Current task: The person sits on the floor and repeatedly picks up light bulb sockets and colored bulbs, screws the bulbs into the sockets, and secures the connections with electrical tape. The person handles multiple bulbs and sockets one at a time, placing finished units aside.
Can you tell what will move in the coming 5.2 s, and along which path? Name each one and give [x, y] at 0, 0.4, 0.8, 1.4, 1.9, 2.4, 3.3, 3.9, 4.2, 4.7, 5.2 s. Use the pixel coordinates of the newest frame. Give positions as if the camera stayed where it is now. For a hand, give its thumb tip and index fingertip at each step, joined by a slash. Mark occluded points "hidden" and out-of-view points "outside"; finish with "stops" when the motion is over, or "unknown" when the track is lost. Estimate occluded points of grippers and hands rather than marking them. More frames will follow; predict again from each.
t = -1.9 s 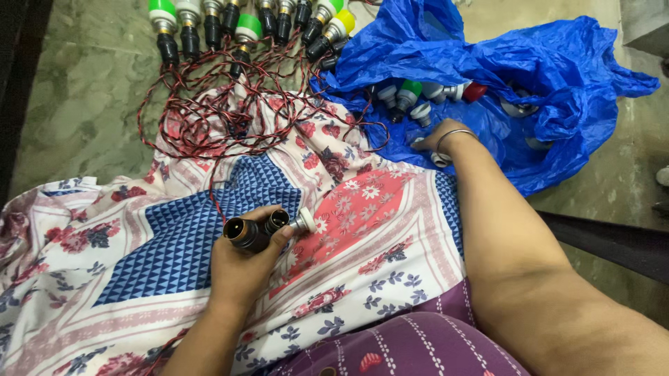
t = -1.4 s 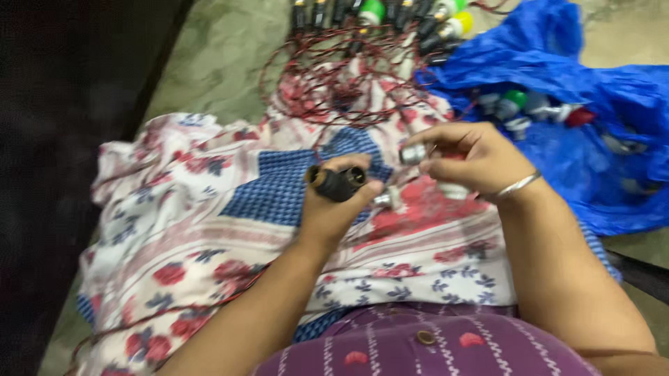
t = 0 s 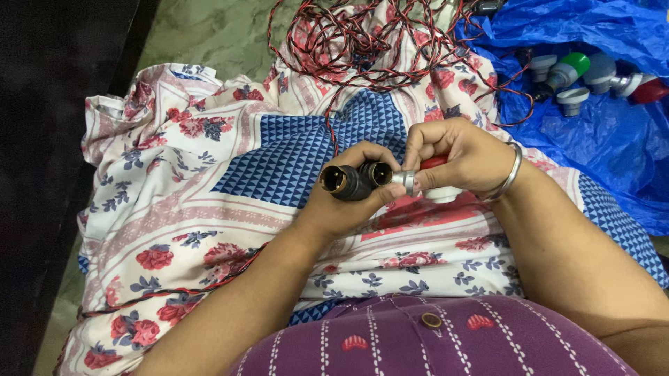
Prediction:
red bulb with white collar: [433, 169] [429, 179] [436, 136] [410, 145] [405, 159] [399, 158] [418, 131] [379, 177] [378, 187] [376, 195] [437, 98]
black wired bulb socket: [344, 182] [332, 172] [312, 160] [323, 173] [322, 175] [350, 209] [359, 173] [308, 152] [325, 156] [335, 175] [376, 181]
small loose black socket: [378, 173] [366, 163] [352, 151] [353, 152] [348, 159] [353, 167] hidden hidden [362, 158] [362, 158] hidden
left hand: [404, 192]/[392, 169] [392, 174]/[386, 163] [375, 157]/[368, 144] [381, 163]/[369, 144] [379, 169]/[369, 149] [377, 172]/[366, 151] [390, 169]/[377, 140] [349, 139]/[338, 166] [351, 150]/[347, 165] [354, 158]/[343, 172] [395, 201]/[346, 145]
right hand: [412, 185]/[411, 173] [400, 171]/[409, 165] [446, 87]/[419, 120] [402, 162]/[399, 125] [395, 183]/[397, 138] [390, 173]/[394, 136] [422, 120]/[411, 112] [366, 196]/[381, 152] [363, 209]/[382, 162] [360, 209]/[374, 172] [442, 111]/[441, 67]

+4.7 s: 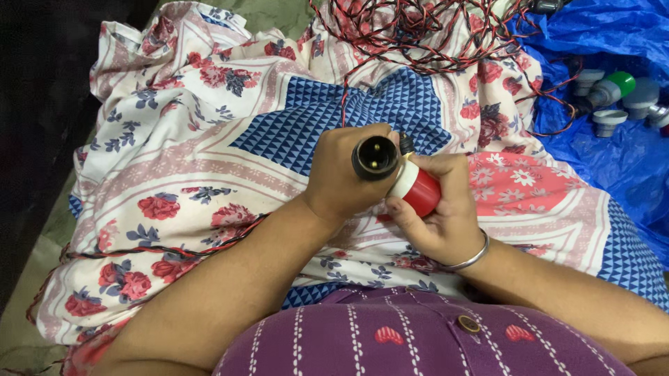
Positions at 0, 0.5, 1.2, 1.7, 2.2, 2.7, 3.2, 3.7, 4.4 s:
red bulb with white collar: [415, 188] [507, 97] [406, 150] [411, 168] [409, 176] [409, 184] [401, 166] [396, 165] [408, 162]
black wired bulb socket: [375, 158] [409, 172] [416, 187] [423, 203] [423, 203] [423, 203] [423, 203] [423, 203] hidden
left hand: [402, 143]/[384, 157] [427, 197]/[383, 127] [382, 120]/[400, 96] [391, 135]/[412, 120] [400, 185]/[425, 134] [417, 167]/[420, 148] [419, 141]/[405, 116] [403, 119]/[395, 152] [405, 140]/[396, 157]
right hand: [392, 199]/[417, 163] [511, 112]/[518, 63] [386, 193]/[431, 101] [389, 201]/[429, 109] [388, 202]/[423, 115] [381, 203]/[418, 129] [428, 203]/[432, 118] [397, 182]/[423, 159] [426, 162]/[434, 174]

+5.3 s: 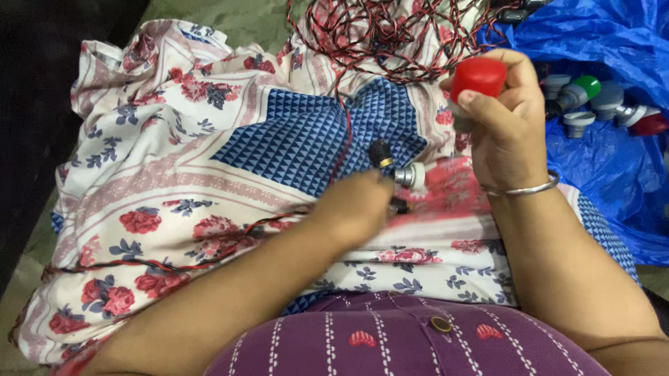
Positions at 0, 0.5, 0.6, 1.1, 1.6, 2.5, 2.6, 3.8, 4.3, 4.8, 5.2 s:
red bulb with white collar: [478, 81] [459, 95] [460, 97] [456, 113] [449, 120] [447, 81] [437, 50] outside outside outside outside
black wired bulb socket: [395, 206] [391, 124] [393, 130] [388, 124] [391, 130] [379, 108] [373, 96] outside outside outside outside
black wired bulb socket: hidden hidden hidden hidden hidden hidden hidden hidden hidden [149, 178] [187, 169]
red and black twisted wire: [387, 37] [387, 37] [387, 37] [387, 37] [387, 37] [387, 37] [387, 37] [393, 2] [385, 18] [412, 20] [430, 33]
left hand: [387, 201]/[383, 197] [385, 144]/[376, 117] [389, 148]/[380, 119] [384, 148]/[378, 108] [391, 155]/[381, 112] [384, 131]/[369, 90] [373, 123]/[359, 76] [292, 105]/[284, 97] [290, 76]/[293, 72] [345, 78]/[347, 67] [357, 123]/[348, 101]
right hand: [465, 92]/[479, 56] [488, 80]/[467, 74] [481, 85]/[466, 75] [460, 110]/[459, 95] [441, 115]/[451, 102] [497, 69]/[423, 90] [431, 103]/[394, 112] outside outside outside [421, 98]/[407, 93]

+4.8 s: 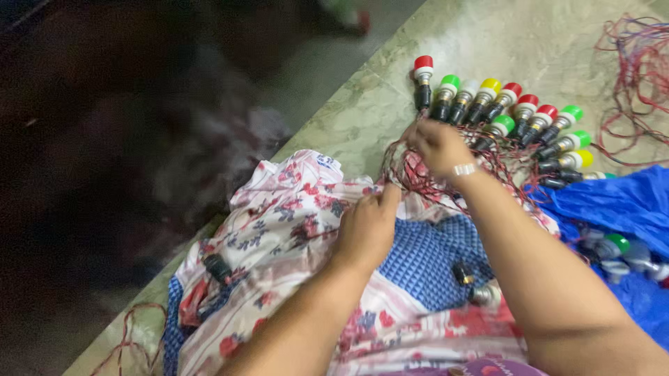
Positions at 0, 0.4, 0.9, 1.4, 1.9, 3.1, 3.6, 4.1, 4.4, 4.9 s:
small loose black socket: [463, 274] [463, 274] [463, 274] [446, 270] hidden hidden [607, 325] stops
black wired bulb socket: [217, 267] [243, 259] [315, 204] [453, 237] [480, 291] [431, 243] [436, 248] [466, 277] [476, 286] [463, 277]
green bulb in black socket: [610, 248] [610, 248] [610, 248] [610, 248] [610, 248] [610, 248] [610, 248] [622, 258] [629, 276] [601, 263]
blue plastic bag: [617, 240] [617, 240] [617, 240] [617, 240] [617, 240] hidden [643, 296] stops
red and black twisted wire: [439, 167] [454, 179] [458, 187] [490, 198] [453, 186] stops
left hand: [385, 208]/[387, 199] [390, 241]/[384, 222] [351, 230]/[353, 239] [463, 287]/[437, 230] [471, 306]/[471, 276] [428, 255]/[433, 254] [428, 260]/[429, 274] [460, 290]/[458, 283] [472, 299]/[469, 290] [459, 290]/[455, 284]
right hand: [412, 140]/[407, 139] [444, 227]/[433, 222] [470, 224]/[460, 217] [460, 271]/[476, 241] [415, 273]/[412, 262] unknown

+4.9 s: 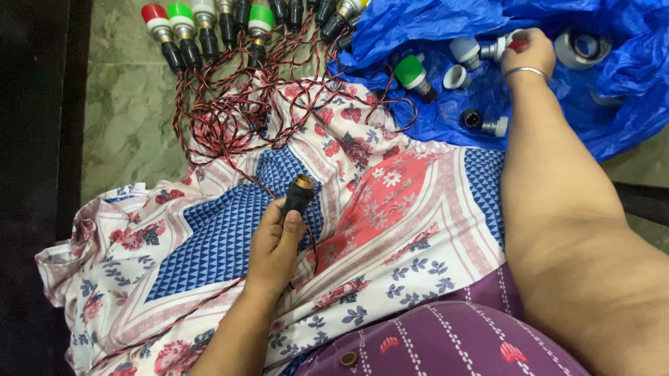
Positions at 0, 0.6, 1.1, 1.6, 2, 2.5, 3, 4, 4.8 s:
black wired bulb socket: [299, 197] [301, 195] [311, 194] [311, 195] [275, 216] [274, 212] [268, 212] [274, 215] [281, 218]
red bulb with white collar: [514, 44] [517, 44] [517, 46] [520, 60] [309, 176] [276, 194] [260, 192] [242, 231] [260, 227]
left hand: [297, 214]/[303, 206] [298, 212]/[303, 204] [307, 209]/[313, 198] [307, 212]/[312, 196] [290, 225]/[286, 208] [287, 227]/[267, 201] [287, 225]/[267, 197] [282, 229]/[258, 194] [287, 228]/[262, 204]
right hand: [502, 53]/[511, 35] [514, 52]/[517, 60] [507, 64]/[539, 38] [542, 48]/[515, 48] [365, 109]/[331, 117] [334, 151]/[306, 143] [318, 161]/[301, 152] [286, 205]/[287, 174] [290, 202]/[301, 180]

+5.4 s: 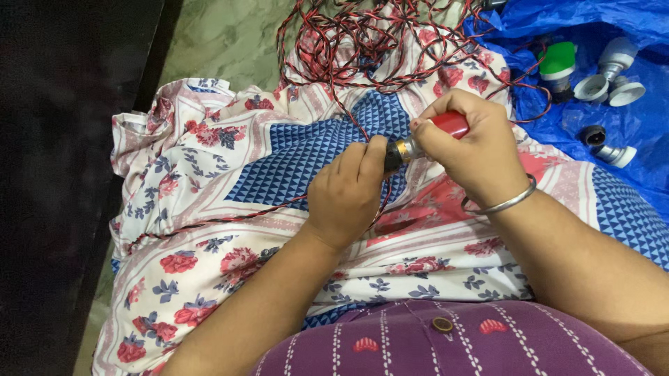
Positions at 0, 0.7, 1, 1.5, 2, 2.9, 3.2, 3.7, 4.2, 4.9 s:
black wired bulb socket: [394, 155] [386, 155] [397, 160] [388, 152] [382, 152] [380, 159] [376, 154] [427, 113] [547, 99] [467, 202]
red bulb with white collar: [437, 132] [425, 108] [429, 109] [419, 102] [400, 90] [412, 116] [409, 108] [473, 62] [603, 11] [485, 156]
red and black twisted wire: [366, 44] [366, 44] [366, 44] [366, 44] [366, 44] [366, 44] [366, 44] [356, 70] [391, 80] [375, 101]
left hand: [383, 162]/[381, 136] [390, 160]/[397, 166] [393, 164]/[409, 170] [392, 161]/[398, 166] [375, 146]/[396, 153] [394, 161]/[398, 160] [392, 156]/[389, 140] [361, 170]/[343, 147] [236, 245]/[220, 237] [356, 259]/[343, 248]
right hand: [417, 125]/[423, 127] [443, 125]/[407, 76] [439, 128]/[412, 81] [423, 118]/[403, 84] [449, 91]/[393, 83] [421, 116]/[403, 86] [418, 119]/[404, 81] [438, 105]/[420, 101] [579, 52]/[537, 61] [437, 194]/[444, 188]

